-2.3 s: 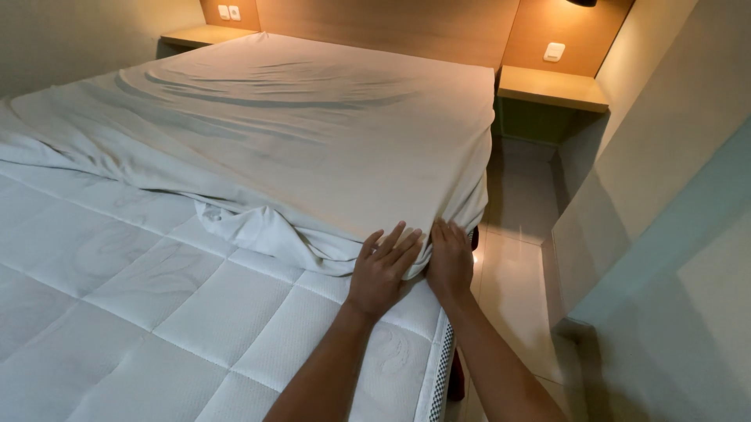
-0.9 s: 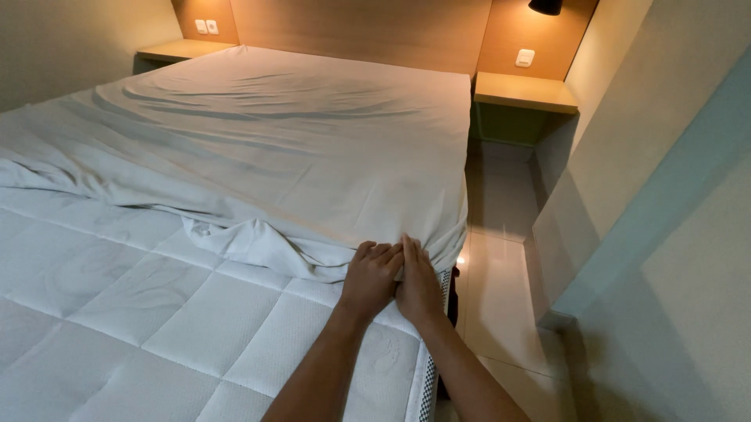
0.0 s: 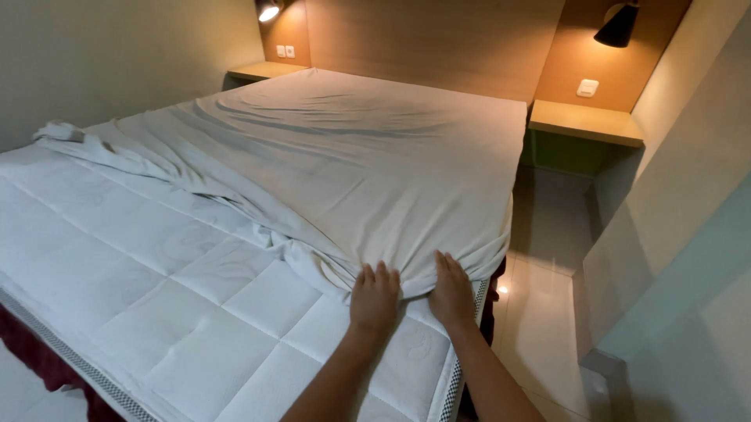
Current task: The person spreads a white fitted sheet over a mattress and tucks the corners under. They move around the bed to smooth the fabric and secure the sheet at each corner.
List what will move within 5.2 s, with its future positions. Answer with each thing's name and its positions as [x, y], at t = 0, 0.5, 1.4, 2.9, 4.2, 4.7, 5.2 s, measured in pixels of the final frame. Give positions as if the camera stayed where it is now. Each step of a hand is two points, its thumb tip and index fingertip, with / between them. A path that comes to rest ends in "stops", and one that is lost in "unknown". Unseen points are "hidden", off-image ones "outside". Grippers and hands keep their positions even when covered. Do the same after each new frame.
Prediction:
white fitted sheet: [340, 158] [338, 158] [342, 164] [331, 172] [309, 177] [301, 172] [298, 170]
left hand: [398, 299]/[393, 267] [405, 297]/[402, 264] [364, 270]/[361, 258] [362, 291]/[360, 282] [373, 320]/[369, 307] [410, 312]/[409, 290] [407, 328]/[417, 304]
right hand: [439, 283]/[439, 250] [426, 277]/[434, 241] [414, 295]/[406, 263] [377, 310]/[378, 263] [426, 333]/[413, 296] [420, 319]/[419, 290] [457, 314]/[458, 282]

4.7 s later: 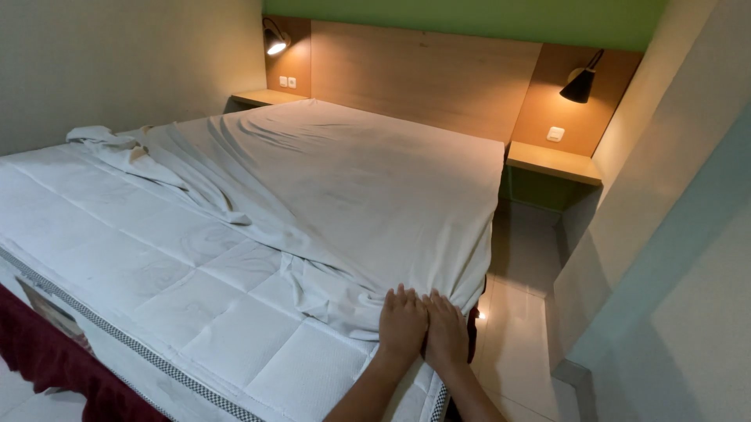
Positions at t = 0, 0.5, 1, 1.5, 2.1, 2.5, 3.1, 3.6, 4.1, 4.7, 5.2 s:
white fitted sheet: [323, 184] [323, 182] [330, 174] [346, 171] [355, 171] [360, 176] [352, 175] [349, 182] [354, 188] [358, 190] [368, 192]
left hand: [417, 315]/[415, 295] [417, 326]/[426, 304] [426, 330]/[438, 309] [431, 327]/[443, 307] [442, 342]/[451, 321] [448, 334]/[452, 322] [413, 311]/[420, 283] [390, 349]/[402, 325] [407, 353]/[416, 327] [377, 307]/[376, 289] [355, 359]/[364, 319]
right hand: [426, 321]/[426, 294] [460, 317]/[461, 287] [463, 348]/[468, 320] [469, 347]/[482, 319] [455, 350]/[472, 306] [460, 358]/[456, 315] [455, 349]/[454, 323] [454, 356]/[451, 324] [413, 356]/[416, 294] [422, 357]/[410, 306] [423, 360]/[413, 306]

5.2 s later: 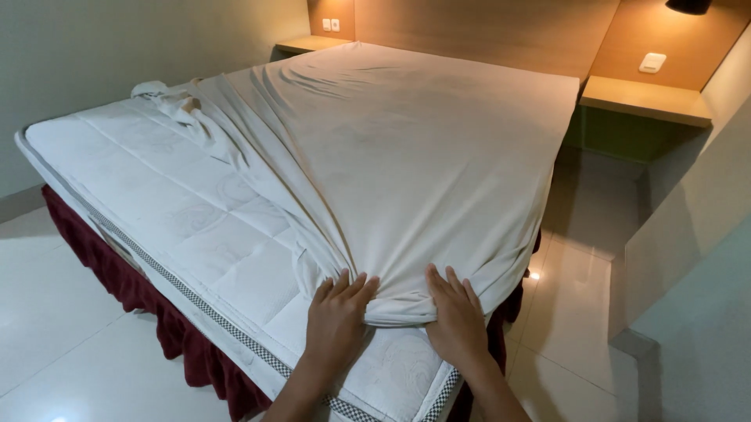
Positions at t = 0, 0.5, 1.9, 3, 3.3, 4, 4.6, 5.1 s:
white fitted sheet: [381, 138] [375, 148] [390, 157] [360, 160] [345, 148] [300, 142] [282, 145] [301, 146]
left hand: [364, 316]/[374, 277] [364, 300]/[368, 272] [335, 310]/[333, 290] [365, 329]/[358, 288] [354, 302]/[356, 287] [330, 319]/[343, 299] [329, 334]/[338, 306] [317, 285]/[309, 267]
right hand: [439, 320]/[431, 264] [430, 323]/[423, 271] [405, 329]/[367, 280] [385, 346]/[373, 282] [379, 333]/[375, 275] [434, 340]/[428, 293] [373, 363]/[391, 298] [355, 330]/[338, 278]

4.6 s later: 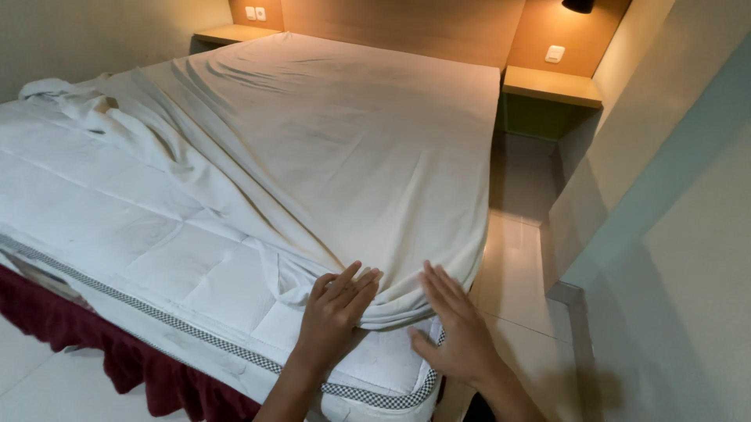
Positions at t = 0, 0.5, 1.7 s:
white fitted sheet: [303, 131] [314, 132] [345, 145]
left hand: [366, 311]/[376, 282] [341, 269]/[332, 252] [316, 315]/[319, 281]
right hand: [414, 330]/[424, 268] [383, 306]/[362, 259] [349, 368]/[327, 276]

